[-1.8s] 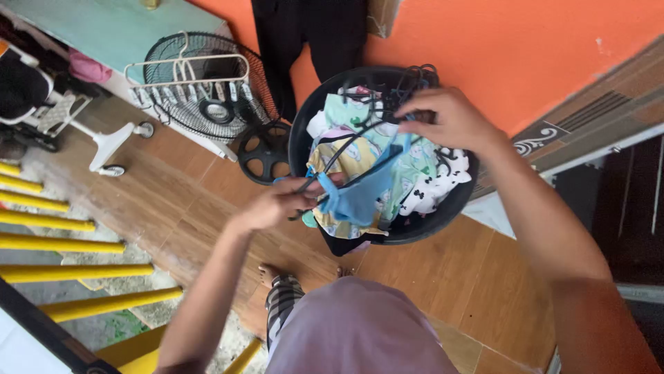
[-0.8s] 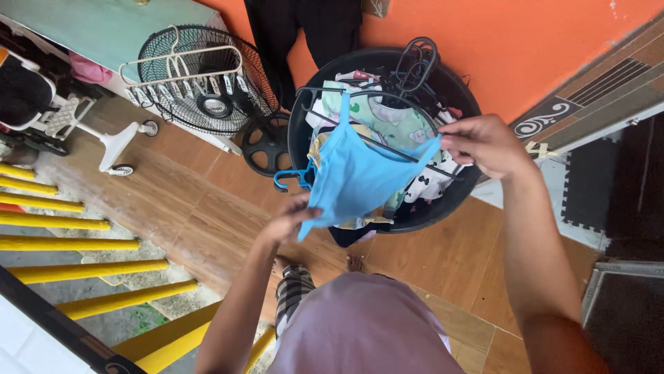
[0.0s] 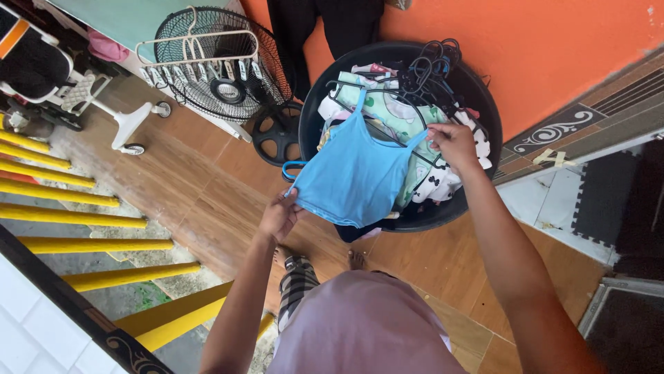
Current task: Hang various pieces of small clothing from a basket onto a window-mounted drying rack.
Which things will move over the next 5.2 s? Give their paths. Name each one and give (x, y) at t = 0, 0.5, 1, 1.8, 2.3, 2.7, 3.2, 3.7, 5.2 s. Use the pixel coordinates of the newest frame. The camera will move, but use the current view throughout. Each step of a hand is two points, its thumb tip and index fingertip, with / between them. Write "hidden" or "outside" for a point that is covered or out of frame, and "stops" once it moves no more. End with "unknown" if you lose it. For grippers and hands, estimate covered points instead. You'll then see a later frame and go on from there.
light blue tank top on black hanger: (355, 173) (355, 172) (356, 175) (356, 183) (351, 180) (344, 172) (323, 158) (323, 159) (219, 129)
left hand: (294, 188)/(307, 187) (290, 188)/(305, 186) (284, 174)/(285, 173) (325, 149)/(330, 122) (320, 148)/(324, 138) (297, 137)/(303, 129) (259, 123)/(262, 116) (260, 122)/(263, 115) (175, 122)/(183, 116)
right hand: (429, 132)/(426, 127) (429, 132)/(425, 126) (428, 132)/(423, 124) (419, 127)/(411, 121) (410, 114)/(409, 101) (377, 167)/(371, 144) (383, 202)/(372, 186) (383, 203)/(372, 188) (312, 75)/(302, 80)

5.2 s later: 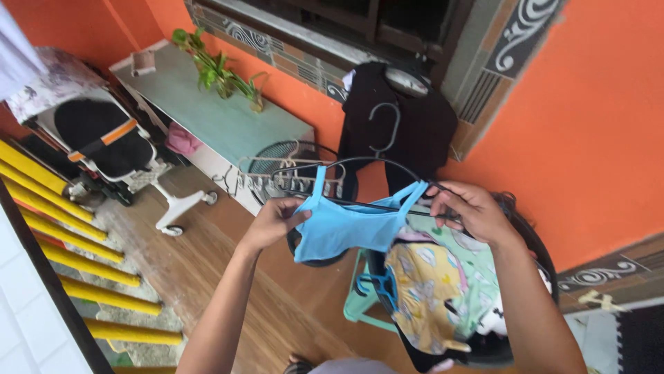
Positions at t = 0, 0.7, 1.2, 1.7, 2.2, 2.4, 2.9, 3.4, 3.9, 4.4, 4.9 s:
light blue tank top on black hanger: (348, 226) (328, 168) outside outside outside outside outside hidden hidden hidden hidden
yellow printed shorts on blue hanger: (425, 291) (425, 291) (425, 291) (425, 291) (425, 291) (425, 291) (425, 291) (425, 291) (425, 291) (441, 297) (452, 296)
left hand: (309, 215)/(313, 211) (265, 113)/(239, 78) outside outside outside outside outside (337, 138)/(330, 75) (394, 270)/(387, 250) (384, 277)/(390, 274) (419, 277)/(430, 265)
right hand: (443, 193)/(428, 195) (400, 125)/(387, 117) outside outside outside outside outside (398, 136)/(410, 96) (508, 301)/(515, 286) (423, 263)/(404, 250) (469, 247)/(456, 244)

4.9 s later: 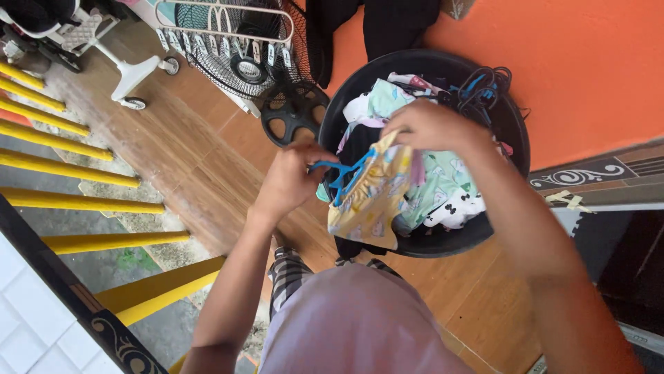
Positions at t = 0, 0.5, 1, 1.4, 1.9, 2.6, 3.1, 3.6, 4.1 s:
yellow printed shorts on blue hanger: (373, 192) (433, 177) (417, 172) (412, 168) (402, 168) (404, 161) (406, 160) (406, 159) (413, 180)
left hand: (324, 171)/(336, 159) (367, 192)/(374, 176) (334, 180)/(347, 170) (339, 168)/(354, 159) (320, 164)/(349, 158) (324, 158)/(340, 146) (327, 158)/(346, 149) (324, 153)/(329, 135) (366, 175)/(385, 154)
right hand: (396, 142)/(384, 138) (505, 146)/(494, 136) (499, 160)/(489, 151) (473, 180)/(461, 173) (467, 182)/(457, 176) (467, 174)/(457, 166) (467, 171)/(458, 165) (466, 171)/(458, 164) (453, 160)/(444, 152)

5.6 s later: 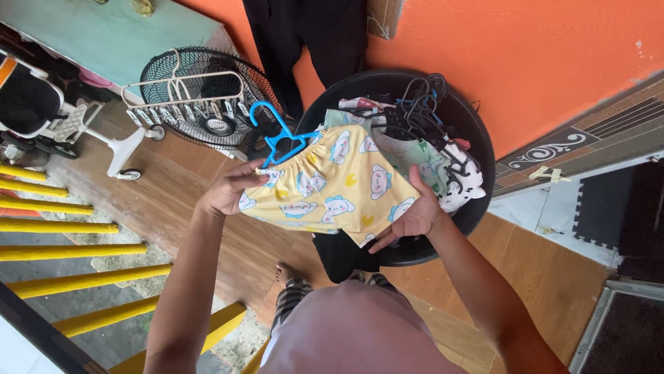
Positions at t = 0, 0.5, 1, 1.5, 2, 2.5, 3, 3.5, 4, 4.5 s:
yellow printed shorts on blue hanger: (327, 185) (328, 184) (294, 179) (277, 176) (213, 209) (100, 153) outside hidden hidden hidden
left hand: (264, 180)/(277, 163) (264, 181)/(279, 164) (260, 184)/(275, 165) (241, 183)/(256, 164) (182, 200)/(202, 183) (14, 138)/(57, 126) outside unknown
right hand: (417, 165)/(362, 189) (418, 165)/(363, 189) (359, 178)/(373, 155) (307, 194)/(317, 174) (259, 185)/(257, 168) (142, 111)/(159, 111) (22, 29)/(59, 51) unknown

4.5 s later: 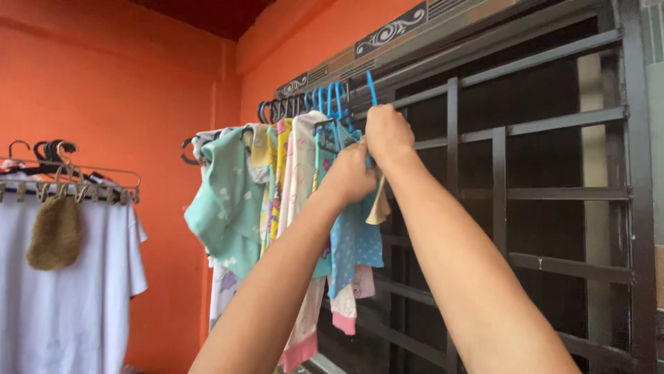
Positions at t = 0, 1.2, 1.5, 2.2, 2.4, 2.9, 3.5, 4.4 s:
left hand: (369, 166)/(371, 136) outside unknown

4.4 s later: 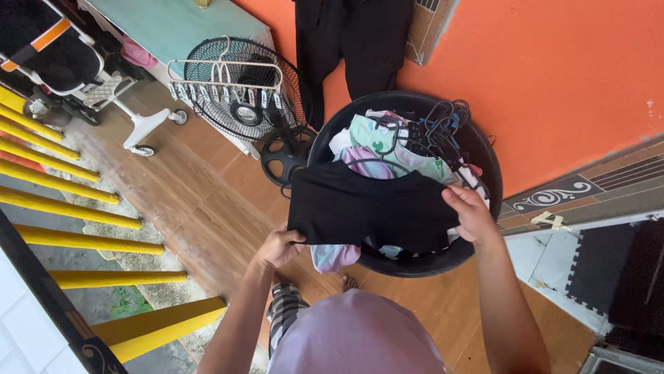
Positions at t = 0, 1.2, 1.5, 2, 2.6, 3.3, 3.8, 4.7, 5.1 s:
black shorts on black hanger: (371, 208) (362, 219) (363, 217) (360, 213) (361, 225) (346, 213) (336, 205) (262, 135) outside
left hand: (302, 237)/(306, 227) (293, 249)/(308, 229) (275, 221)/(279, 199) (305, 216)/(318, 211) (297, 201)/(307, 200) (284, 193)/(292, 193) (277, 190)/(284, 192) (175, 107)/(202, 112) outside
right hand: (446, 194)/(437, 188) (427, 204)/(420, 201) (432, 202)/(423, 199) (441, 192)/(422, 188) (403, 201)/(364, 211) (407, 194)/(363, 221) (396, 238)/(383, 244) (318, 120)/(310, 109) outside

